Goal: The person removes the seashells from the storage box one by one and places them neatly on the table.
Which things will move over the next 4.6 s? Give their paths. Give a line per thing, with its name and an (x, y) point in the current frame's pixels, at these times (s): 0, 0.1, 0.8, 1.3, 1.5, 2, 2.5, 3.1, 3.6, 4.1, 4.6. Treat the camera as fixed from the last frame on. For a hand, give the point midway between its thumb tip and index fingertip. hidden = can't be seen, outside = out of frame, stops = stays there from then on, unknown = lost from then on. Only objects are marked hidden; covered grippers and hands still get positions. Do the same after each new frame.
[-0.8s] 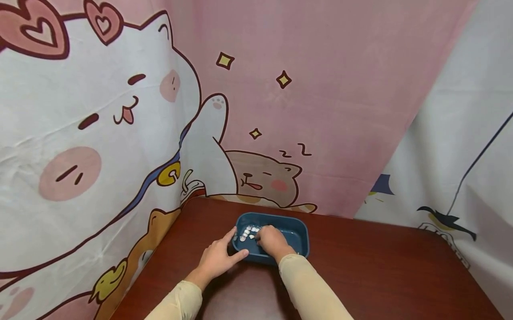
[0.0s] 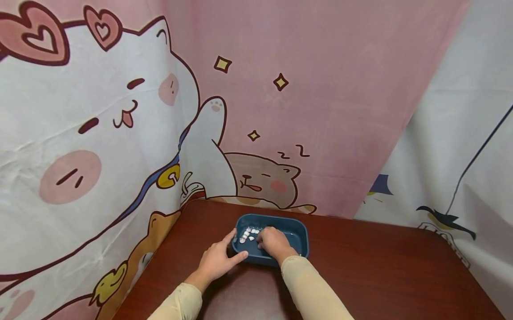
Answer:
small lavender seashell: hidden hidden hidden hidden hidden hidden hidden (281, 228) (322, 234) (316, 249) (314, 249)
right hand: (263, 245) (263, 245) (269, 247) (271, 247) (272, 249) (274, 248) (277, 249) (287, 227) (328, 233) (324, 250) (323, 253)

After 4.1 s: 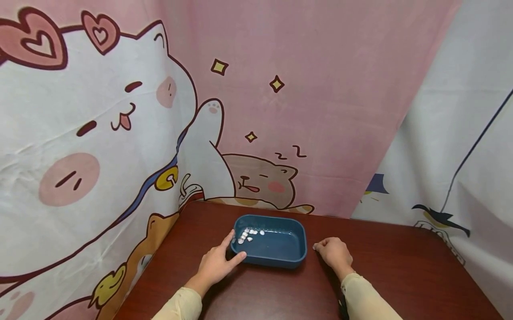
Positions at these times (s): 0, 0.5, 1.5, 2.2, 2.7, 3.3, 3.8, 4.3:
right hand: (322, 249) (321, 252) (325, 240) (265, 231) (267, 235) (273, 239) stops

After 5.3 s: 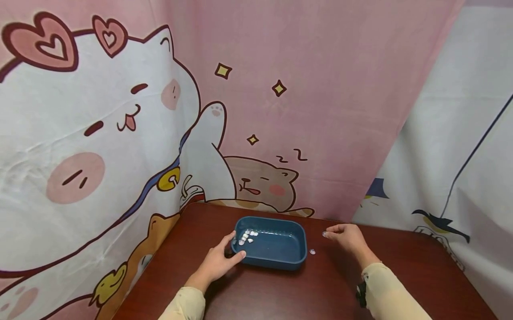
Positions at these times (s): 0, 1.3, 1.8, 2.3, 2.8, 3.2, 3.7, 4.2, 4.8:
small pale purple seashell: (325, 234) (320, 252) stops
right hand: (332, 235) (329, 251) stops

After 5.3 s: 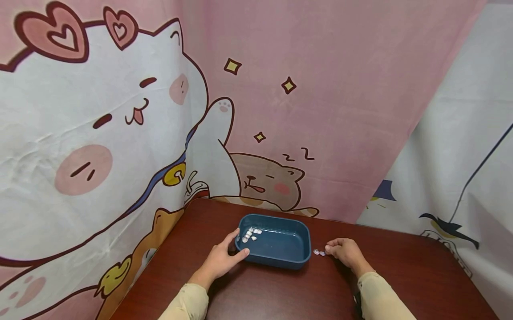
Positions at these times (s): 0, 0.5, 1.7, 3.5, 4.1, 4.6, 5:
right hand: (333, 249) (334, 248) (332, 251) (262, 236) (259, 241) (273, 247) (275, 243)

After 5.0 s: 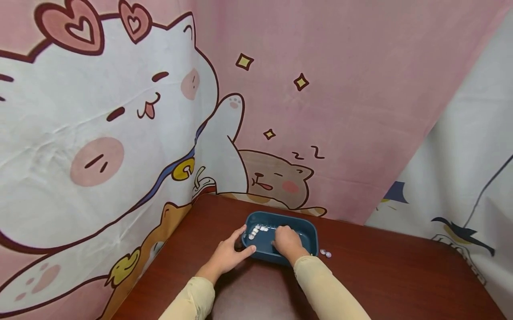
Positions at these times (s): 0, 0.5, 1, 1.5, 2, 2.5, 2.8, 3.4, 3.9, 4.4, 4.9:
right hand: (281, 241) (278, 244) (281, 245) (294, 236) (346, 257) (343, 261) (341, 256) (340, 257) (344, 224) (298, 203) (254, 241)

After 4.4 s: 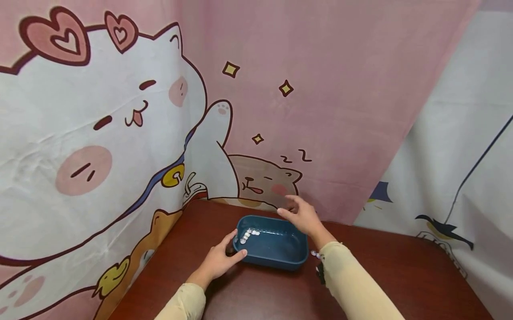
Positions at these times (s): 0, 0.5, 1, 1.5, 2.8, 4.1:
small white seashell: (243, 241) (243, 241) hidden hidden hidden (274, 240)
right hand: (287, 205) (245, 244) (246, 250) (248, 251) (266, 252) (280, 243)

